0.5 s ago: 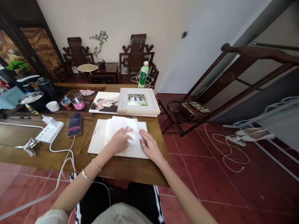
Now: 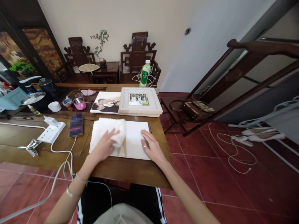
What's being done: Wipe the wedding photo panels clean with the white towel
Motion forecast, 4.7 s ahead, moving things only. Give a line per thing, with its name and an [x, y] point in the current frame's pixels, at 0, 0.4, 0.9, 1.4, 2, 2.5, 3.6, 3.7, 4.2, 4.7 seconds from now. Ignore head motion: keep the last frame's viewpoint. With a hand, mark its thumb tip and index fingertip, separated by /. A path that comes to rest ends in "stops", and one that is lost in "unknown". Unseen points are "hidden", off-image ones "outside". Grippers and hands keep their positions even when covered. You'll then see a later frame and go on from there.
white towel: [108, 136] [108, 147] [106, 138] [103, 133] [99, 150] [103, 123] [101, 123] [101, 122] [102, 149] [114, 129]
left hand: [108, 146]/[118, 147] [106, 161]/[117, 165] [104, 153]/[114, 155] [103, 144]/[113, 144] [96, 166]/[111, 164] [105, 132]/[113, 129] [104, 131]/[111, 130] [104, 132]/[111, 132] [98, 167]/[110, 170] [117, 141]/[127, 139]

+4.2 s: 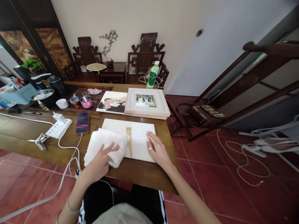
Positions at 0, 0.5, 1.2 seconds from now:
white towel: [107, 147] [120, 129] [120, 123]
left hand: [102, 164]/[114, 169] [122, 140]/[132, 139] [127, 132]/[134, 129]

